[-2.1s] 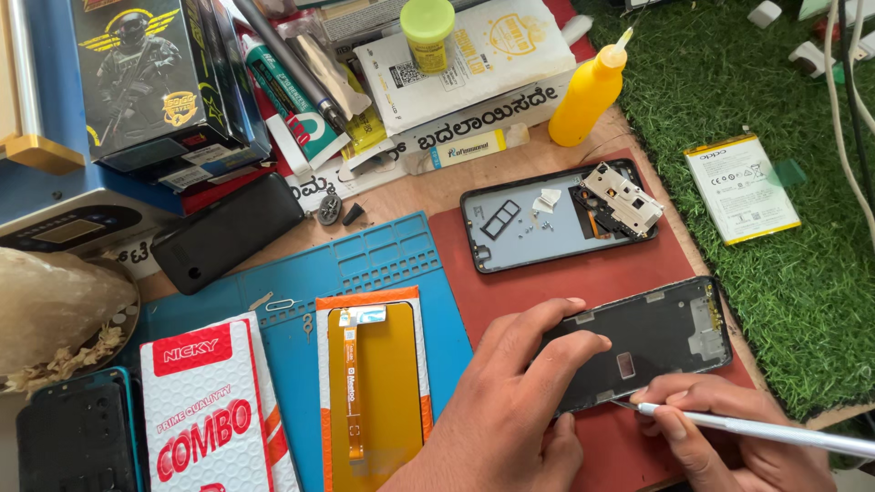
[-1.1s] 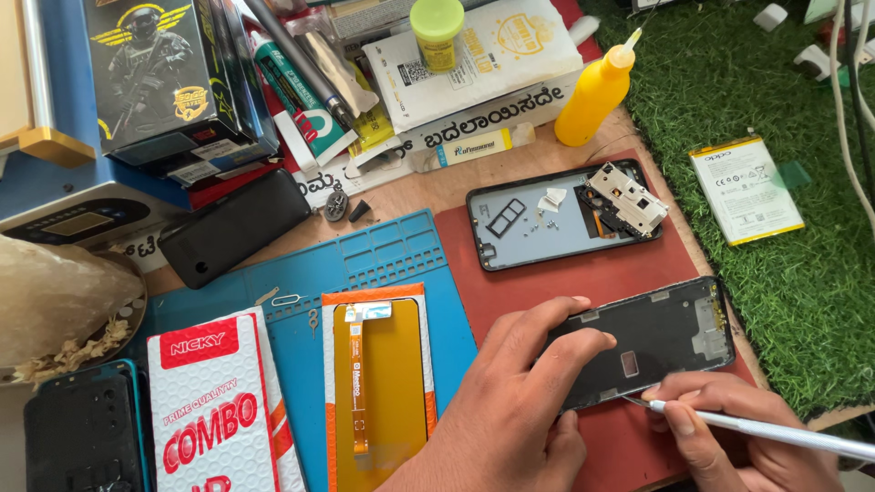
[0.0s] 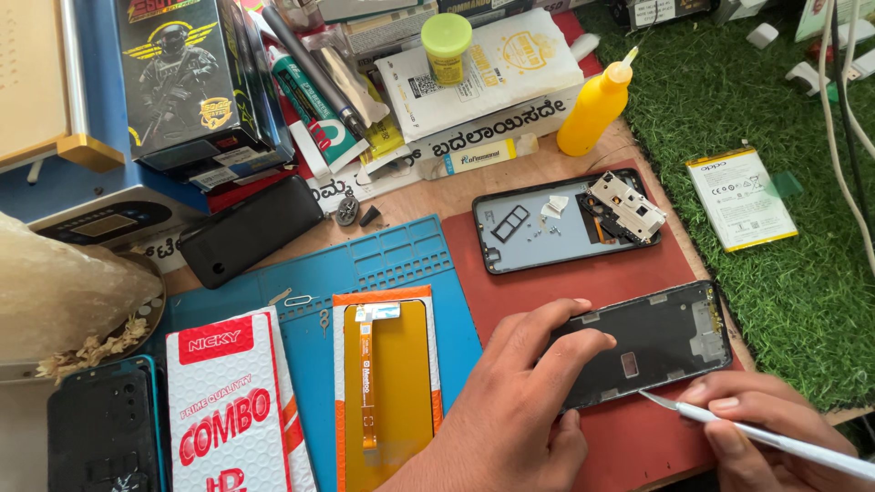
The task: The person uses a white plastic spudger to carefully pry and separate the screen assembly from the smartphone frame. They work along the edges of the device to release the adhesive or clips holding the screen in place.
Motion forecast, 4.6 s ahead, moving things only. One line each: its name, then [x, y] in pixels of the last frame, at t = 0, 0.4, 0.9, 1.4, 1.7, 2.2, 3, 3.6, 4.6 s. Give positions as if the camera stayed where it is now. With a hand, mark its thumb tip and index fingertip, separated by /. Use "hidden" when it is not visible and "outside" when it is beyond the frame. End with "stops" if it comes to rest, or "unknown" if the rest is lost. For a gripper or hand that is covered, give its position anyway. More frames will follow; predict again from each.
white-handled pry tool with blade: [777, 440] [785, 468] outside [769, 489] [807, 485] [830, 396] [792, 417] [804, 419] [789, 422]
left hand: [554, 420]/[603, 343] [561, 424]/[602, 352] [558, 429]/[594, 358] [558, 430]/[594, 356] [559, 427]/[595, 356] [559, 425]/[604, 344] [559, 430]/[606, 348] stops
right hand: [721, 421]/[725, 402] [735, 459]/[732, 433] outside/[689, 491] [704, 475]/[713, 451] [749, 461]/[747, 438] [781, 385]/[756, 375] [728, 402]/[715, 388] [732, 400]/[723, 387] [719, 398]/[713, 386]

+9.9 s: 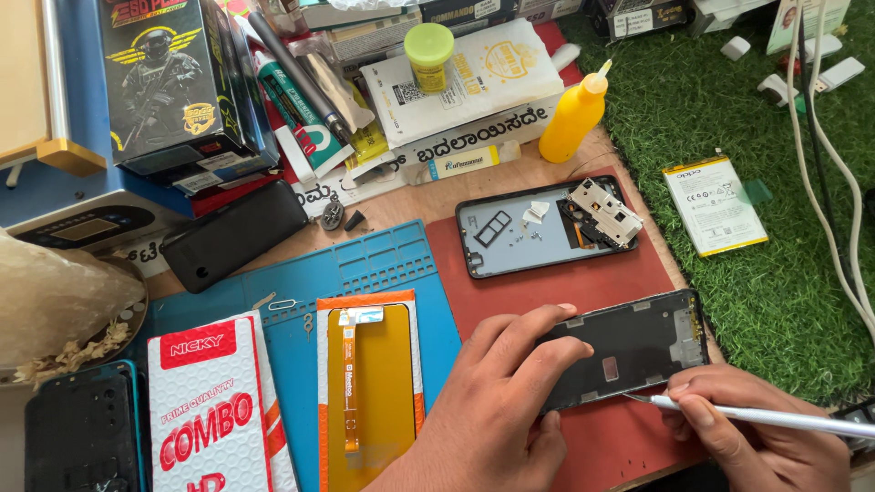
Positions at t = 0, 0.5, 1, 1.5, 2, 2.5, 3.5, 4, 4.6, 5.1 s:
white-handled pry tool with blade: [764, 417] [769, 412] [764, 417] [756, 414] [764, 416] [762, 428] [712, 483] [740, 477] [762, 430] [750, 432]
right hand: [696, 401]/[686, 393] [704, 400]/[692, 386] [692, 402]/[681, 389] [678, 402]/[669, 388] [687, 400]/[679, 386] [705, 394]/[691, 376] [675, 451]/[698, 446] [744, 482]/[735, 450] [680, 413]/[677, 392] [669, 419]/[667, 401]

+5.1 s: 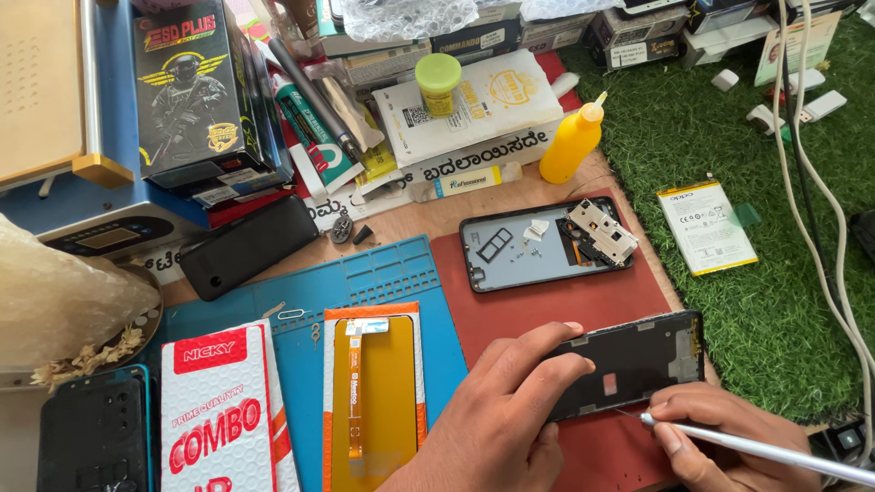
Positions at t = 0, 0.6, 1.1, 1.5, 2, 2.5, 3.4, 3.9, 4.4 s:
white-handled pry tool with blade: [749, 446] [746, 441] [749, 432] [748, 436] [751, 438] [753, 440] [761, 438] [770, 440] [771, 424]
right hand: [670, 432]/[668, 414] [668, 436]/[662, 413] [668, 424]/[662, 410] [666, 427]/[665, 411] [674, 426]/[669, 410] [674, 426]/[669, 410] [683, 422]/[678, 409] [699, 416]/[697, 400] [697, 414]/[690, 403]

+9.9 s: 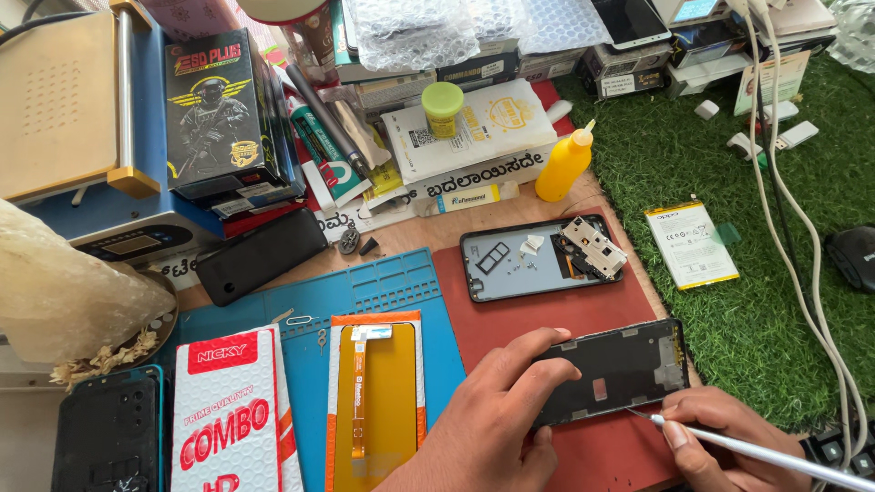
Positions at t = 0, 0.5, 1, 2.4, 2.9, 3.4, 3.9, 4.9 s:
white-handled pry tool with blade: [749, 450] [755, 452] [750, 451] [746, 447] [745, 446] [679, 463] [684, 462] [705, 489]
right hand: [678, 425]/[676, 411] [684, 427]/[686, 411] [678, 425]/[678, 412] [674, 423]/[672, 410] [677, 428]/[675, 417] [638, 421]/[649, 415] [644, 405]/[669, 418] [693, 456]/[694, 445]

